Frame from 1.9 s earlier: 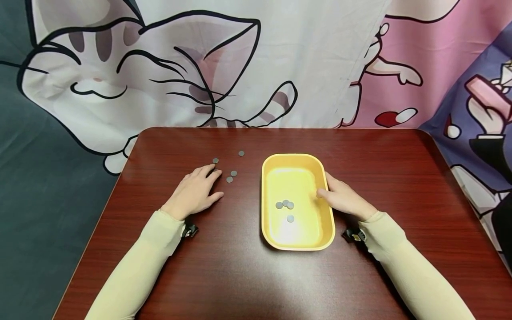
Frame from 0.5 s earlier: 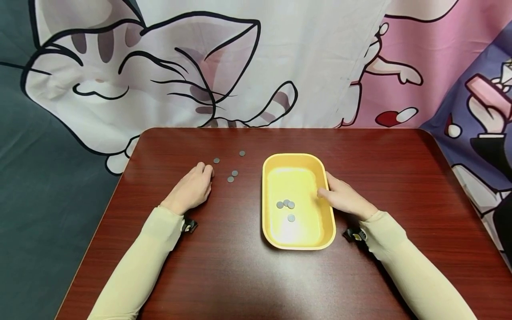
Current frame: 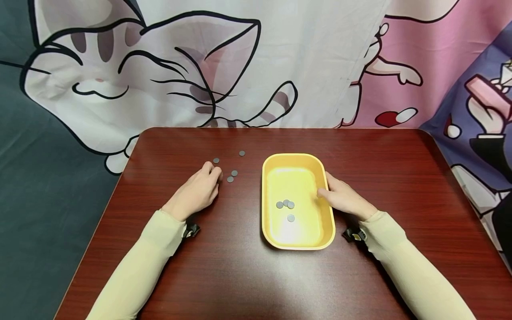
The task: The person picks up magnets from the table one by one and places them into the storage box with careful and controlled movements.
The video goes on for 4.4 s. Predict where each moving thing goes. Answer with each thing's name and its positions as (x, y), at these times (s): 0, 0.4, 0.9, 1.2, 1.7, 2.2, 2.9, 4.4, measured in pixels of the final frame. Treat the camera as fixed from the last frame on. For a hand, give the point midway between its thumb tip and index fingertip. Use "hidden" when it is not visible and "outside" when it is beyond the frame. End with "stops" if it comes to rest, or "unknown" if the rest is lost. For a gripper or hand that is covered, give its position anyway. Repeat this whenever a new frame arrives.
left hand: (216, 181) (229, 184) (253, 187) (269, 190) (296, 204) (306, 209) (306, 212) (295, 204)

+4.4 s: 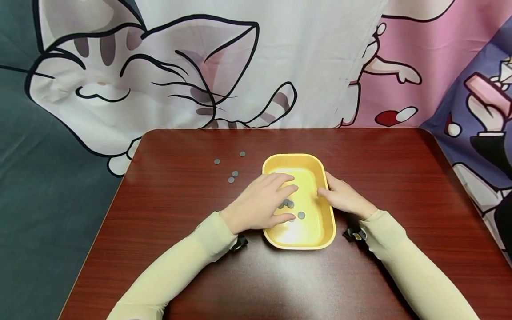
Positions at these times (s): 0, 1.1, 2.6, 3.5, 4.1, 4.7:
left hand: (295, 203) (241, 161) (218, 159) (218, 161) (241, 163) (271, 173)

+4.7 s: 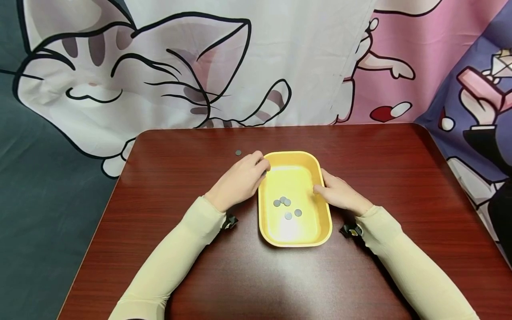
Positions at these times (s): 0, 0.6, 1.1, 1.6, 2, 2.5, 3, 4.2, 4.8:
left hand: (266, 171) (280, 181) (275, 191) (278, 193) (278, 193) (285, 194) (292, 184) (251, 151) (239, 153)

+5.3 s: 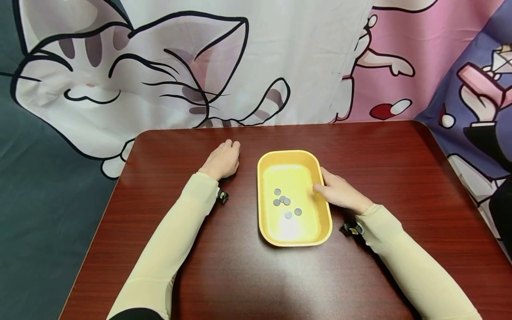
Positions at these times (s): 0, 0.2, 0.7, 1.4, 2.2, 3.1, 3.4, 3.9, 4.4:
left hand: (235, 154) (235, 155) (246, 159) (273, 189) (280, 209) (280, 217) (281, 217) (286, 209) (289, 209)

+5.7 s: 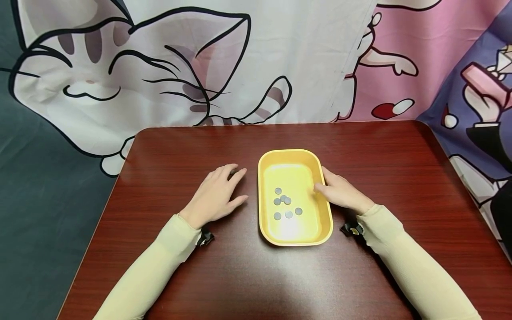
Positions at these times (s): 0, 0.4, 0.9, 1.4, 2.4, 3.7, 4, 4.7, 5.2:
left hand: (245, 183) (236, 186) (226, 185) (225, 184) (240, 192) (288, 225) stops

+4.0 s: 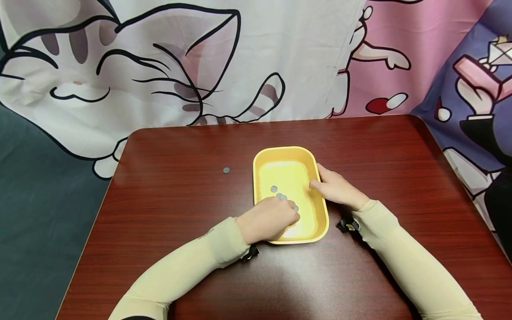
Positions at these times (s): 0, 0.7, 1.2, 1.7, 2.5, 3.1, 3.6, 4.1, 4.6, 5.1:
left hand: (284, 223) (285, 222) (283, 220) (283, 210) (253, 180) (236, 170) (227, 169) (224, 170) (229, 173) (244, 174)

